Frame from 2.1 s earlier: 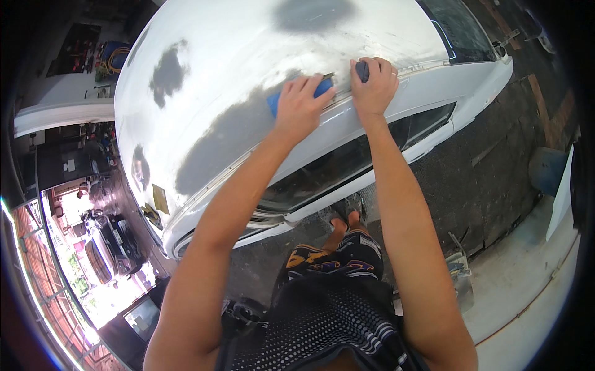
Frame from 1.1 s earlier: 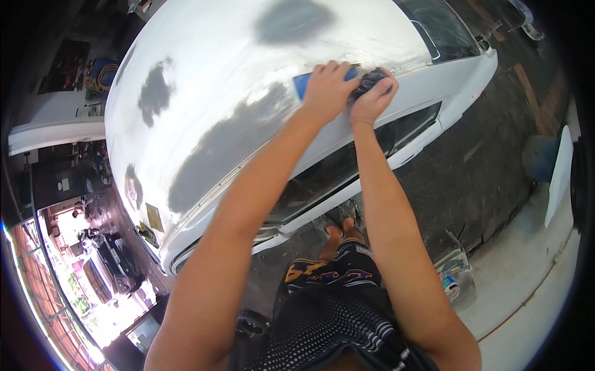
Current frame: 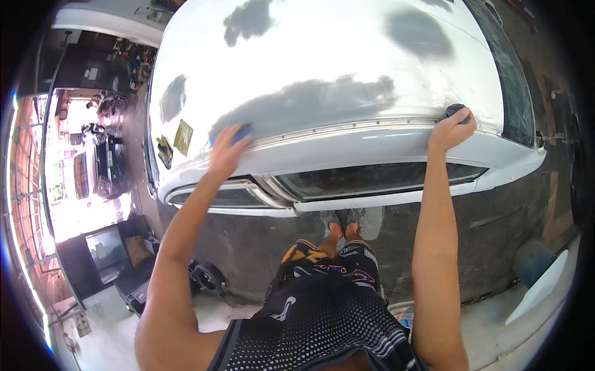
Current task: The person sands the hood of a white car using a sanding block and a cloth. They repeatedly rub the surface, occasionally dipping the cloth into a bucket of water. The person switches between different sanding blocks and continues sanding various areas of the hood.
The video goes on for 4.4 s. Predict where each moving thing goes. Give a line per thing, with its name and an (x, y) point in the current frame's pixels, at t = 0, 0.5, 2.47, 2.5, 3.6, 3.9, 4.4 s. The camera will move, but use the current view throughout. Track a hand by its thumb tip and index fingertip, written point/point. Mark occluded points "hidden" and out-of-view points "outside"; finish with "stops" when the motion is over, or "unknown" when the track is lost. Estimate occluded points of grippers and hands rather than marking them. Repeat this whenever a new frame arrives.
blue sanding block: (232, 135) (223, 138) (203, 111) stops
dark grey cloth: (456, 113) (463, 111) (354, 115) (354, 115) (351, 110) (351, 132) (449, 108)
bunch of black and yellow sandpaper: (165, 151) (165, 151) (169, 127) (169, 131) (174, 171) (236, 187) (337, 74)
left hand: (250, 146)/(254, 134) (238, 147)/(243, 137) (159, 116)/(162, 119) (157, 124)/(162, 125) (174, 173)/(175, 170) (230, 200)/(231, 198) (322, 81)/(310, 81)
right hand: (466, 109)/(468, 112) (469, 102)/(471, 109) (342, 115)/(347, 99) (342, 115)/(347, 99) (343, 111)/(350, 98) (345, 127)/(352, 119) (441, 98)/(451, 100)

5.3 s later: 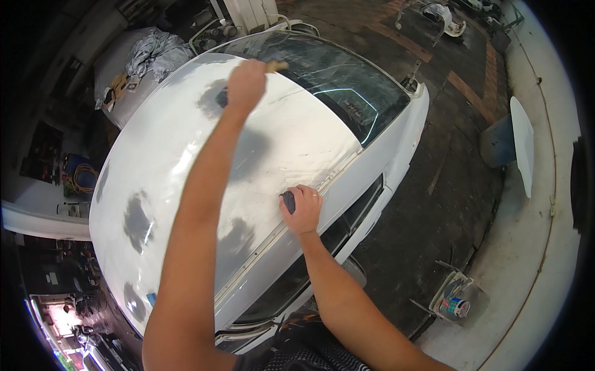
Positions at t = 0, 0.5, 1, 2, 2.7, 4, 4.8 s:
blue sanding block: (152, 300) (152, 300) (152, 300) (153, 323) (206, 221) (266, 135) (266, 135)
dark grey cloth: (289, 200) (291, 200) (303, 191) (311, 178) (298, 192) (297, 183) (233, 338)
bunch of black and yellow sandpaper: (256, 76) (288, 108) (275, 116) stops
olive-yellow sandpaper sheet: (160, 328) (160, 328) (160, 328) (166, 320) (220, 221) (292, 133) (292, 133)
left hand: (261, 75)/(260, 73) (295, 90)/(275, 87) (180, 252)/(166, 252) (162, 324)/(155, 327) (220, 220)/(213, 214) (274, 351)/(268, 346) (247, 349)/(228, 347)
right hand: (282, 199)/(290, 190) (283, 199)/(292, 189) (295, 186)/(303, 180) (299, 177)/(309, 169) (289, 190)/(297, 182) (290, 179)/(298, 171) (205, 321)/(206, 306)

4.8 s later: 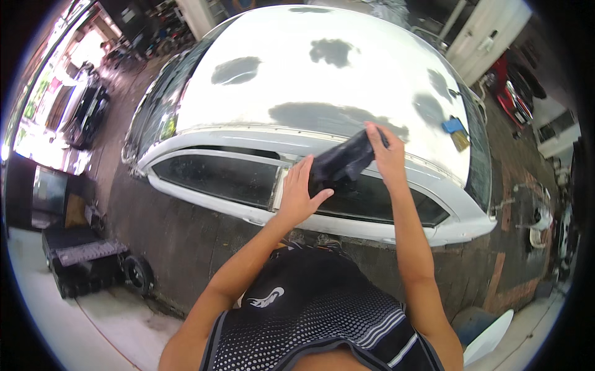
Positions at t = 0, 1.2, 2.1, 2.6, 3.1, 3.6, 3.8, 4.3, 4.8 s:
dark grey cloth: (342, 163) (293, 119) (317, 128) (318, 116) (259, 78) (218, 81) (284, 59) (354, 113) (254, 149)
left hand: (323, 185)/(314, 167) (293, 118)/(274, 102) (331, 139)/(328, 142) (325, 115)/(310, 104) (274, 81)/(267, 72) (236, 72)/(224, 68) (304, 64)/(294, 53) (364, 131)/(366, 118) (253, 138)/(247, 138)
right hand: (368, 129)/(367, 127) (426, 153)/(432, 154) (426, 155)/(427, 152) (423, 153)/(424, 151) (428, 158)/(430, 157) (425, 157)/(428, 156) (424, 157)/(426, 155) (422, 156)/(424, 154) (412, 151)/(419, 147)

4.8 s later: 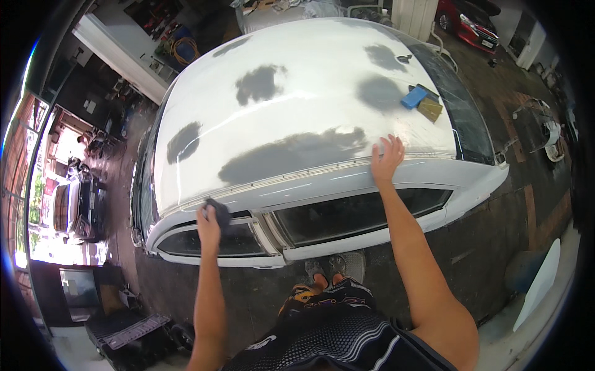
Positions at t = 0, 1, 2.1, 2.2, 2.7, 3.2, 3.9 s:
dark grey cloth: (218, 214) (216, 314) (203, 341) (205, 343) (217, 325) (241, 333) hidden
left hand: (212, 206)/(209, 206) (189, 327)/(194, 320) (199, 352)/(181, 343) (201, 356)/(183, 349) (239, 350)/(219, 348) (248, 335)/(231, 332) outside
right hand: (374, 147)/(381, 140) (243, 315)/(242, 303) (221, 341)/(210, 332) (219, 339)/(210, 331) (224, 340)/(221, 332) (248, 334)/(234, 325) outside

